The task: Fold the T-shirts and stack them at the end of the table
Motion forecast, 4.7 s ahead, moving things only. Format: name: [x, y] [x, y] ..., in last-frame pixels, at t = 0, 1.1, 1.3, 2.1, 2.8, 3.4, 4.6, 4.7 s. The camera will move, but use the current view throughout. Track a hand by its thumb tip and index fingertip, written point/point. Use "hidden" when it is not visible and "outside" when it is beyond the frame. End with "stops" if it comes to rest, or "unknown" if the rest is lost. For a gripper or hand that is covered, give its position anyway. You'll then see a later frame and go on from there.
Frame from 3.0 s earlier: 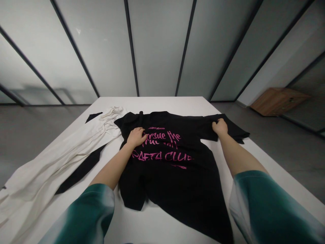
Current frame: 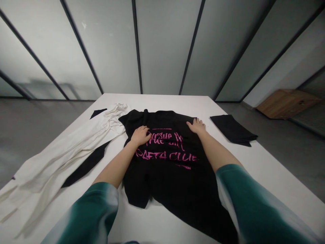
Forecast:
left hand: [150, 134]/[149, 130] [133, 125]/[132, 121] [135, 126]/[133, 127] [112, 116]/[106, 110] [130, 145]/[132, 137] [112, 120]/[102, 117] [139, 122]/[136, 117] [143, 130]/[139, 123]
right hand: [187, 122]/[194, 119] [182, 135]/[185, 131] unknown

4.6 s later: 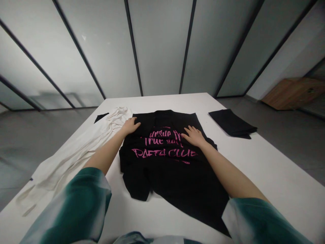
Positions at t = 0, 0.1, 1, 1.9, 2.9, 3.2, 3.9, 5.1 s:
black T-shirt with pink lettering: [168, 158] [167, 158] [168, 158] [169, 158] [169, 159] [169, 159] [168, 160] [168, 151]
left hand: [140, 123]/[136, 119] [143, 130]/[139, 124] [150, 136]/[151, 132] [150, 136]/[151, 132] [147, 136]/[149, 134] [147, 133]/[146, 133] [137, 116]/[138, 118] [136, 148]/[134, 146]
right hand: [181, 134]/[184, 128] [181, 133]/[184, 128] [181, 130]/[183, 132] [183, 129]/[184, 122] [178, 129]/[178, 130] [196, 129]/[195, 128] [191, 117]/[190, 118] [199, 150]/[204, 150]

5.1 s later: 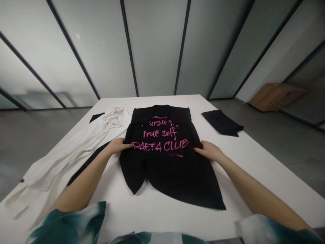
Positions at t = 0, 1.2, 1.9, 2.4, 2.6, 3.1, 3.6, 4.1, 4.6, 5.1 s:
black T-shirt with pink lettering: [164, 149] [162, 137] [161, 114] [161, 121] [160, 121] [161, 122] [161, 122] [165, 136] stops
left hand: [134, 146]/[131, 145] [126, 143]/[123, 133] [127, 104]/[127, 100] [129, 130]/[125, 132] [126, 130]/[125, 127] [126, 127]/[125, 125] [124, 126]/[123, 125] [122, 141]/[120, 143] [133, 123]/[127, 121] [131, 118]/[129, 119]
right hand: [193, 148]/[198, 148] [200, 145]/[200, 133] [207, 101]/[205, 98] [195, 129]/[196, 125] [196, 128]/[195, 124] [198, 128]/[200, 128] [200, 130]/[202, 130] [210, 146]/[215, 147] [191, 122]/[192, 121] [200, 117]/[200, 116]

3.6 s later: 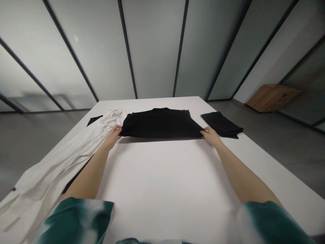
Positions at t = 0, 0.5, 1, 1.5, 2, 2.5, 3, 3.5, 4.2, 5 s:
black T-shirt with pink lettering: [160, 125] [164, 139] [163, 138] [164, 138] [165, 129] [166, 133] [165, 133] [165, 134] [165, 133] [167, 143]
left hand: [122, 129]/[122, 128] [120, 145]/[118, 147] [132, 126]/[126, 123] [130, 121]/[128, 121] [133, 110]/[131, 110] [130, 133]/[125, 134] [125, 139]/[124, 138] [122, 145]/[118, 149] [126, 149]/[131, 145] [157, 130]/[157, 128]
right hand: [200, 132]/[202, 132] [211, 149]/[215, 150] [191, 124]/[192, 123] [199, 119]/[199, 118] [199, 112]/[200, 111] [199, 131]/[202, 128] [205, 143]/[207, 139] [211, 146]/[209, 141] [198, 149]/[192, 144] [203, 131]/[204, 135]

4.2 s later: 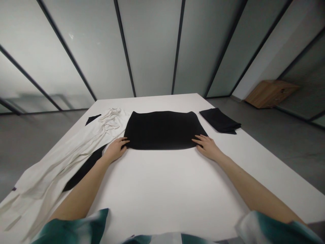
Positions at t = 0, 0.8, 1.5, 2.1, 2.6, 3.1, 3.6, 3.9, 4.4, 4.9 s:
black T-shirt with pink lettering: [164, 131] [166, 140] [166, 142] [169, 130] [164, 115] [162, 124] [162, 134] stops
left hand: [126, 147]/[130, 143] [156, 127]/[155, 125] [155, 120]/[153, 121] [141, 103]/[139, 94] [139, 84]/[140, 87] [134, 136]/[134, 135] [141, 130]/[138, 127] [137, 130]/[139, 129] [139, 130]/[138, 128] [143, 131]/[139, 127]
right hand: [197, 145]/[191, 140] [202, 128]/[203, 131] [192, 136]/[195, 139] [204, 108]/[205, 112] [193, 92]/[197, 88] [194, 123]/[193, 115] [182, 127]/[182, 124] [183, 127]/[180, 124] [181, 128]/[184, 123] [179, 125]/[180, 122]

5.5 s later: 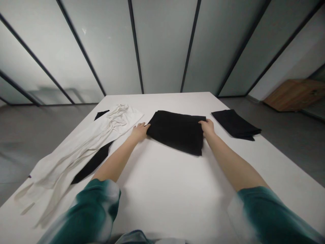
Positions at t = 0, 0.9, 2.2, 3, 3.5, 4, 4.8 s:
black T-shirt with pink lettering: [177, 131] [173, 129] [171, 128] [169, 131] stops
left hand: [146, 134]/[150, 124] [158, 119]/[151, 112] [153, 141]/[158, 139] [153, 122]/[151, 120] [167, 133]/[165, 127] [163, 132]/[162, 126] [144, 124]/[145, 125]
right hand: [198, 122]/[200, 119] [195, 136]/[196, 137] [195, 142]/[189, 138] [183, 125]/[182, 121] [171, 134]/[171, 127] [171, 134]/[173, 128] [190, 123]/[190, 131]

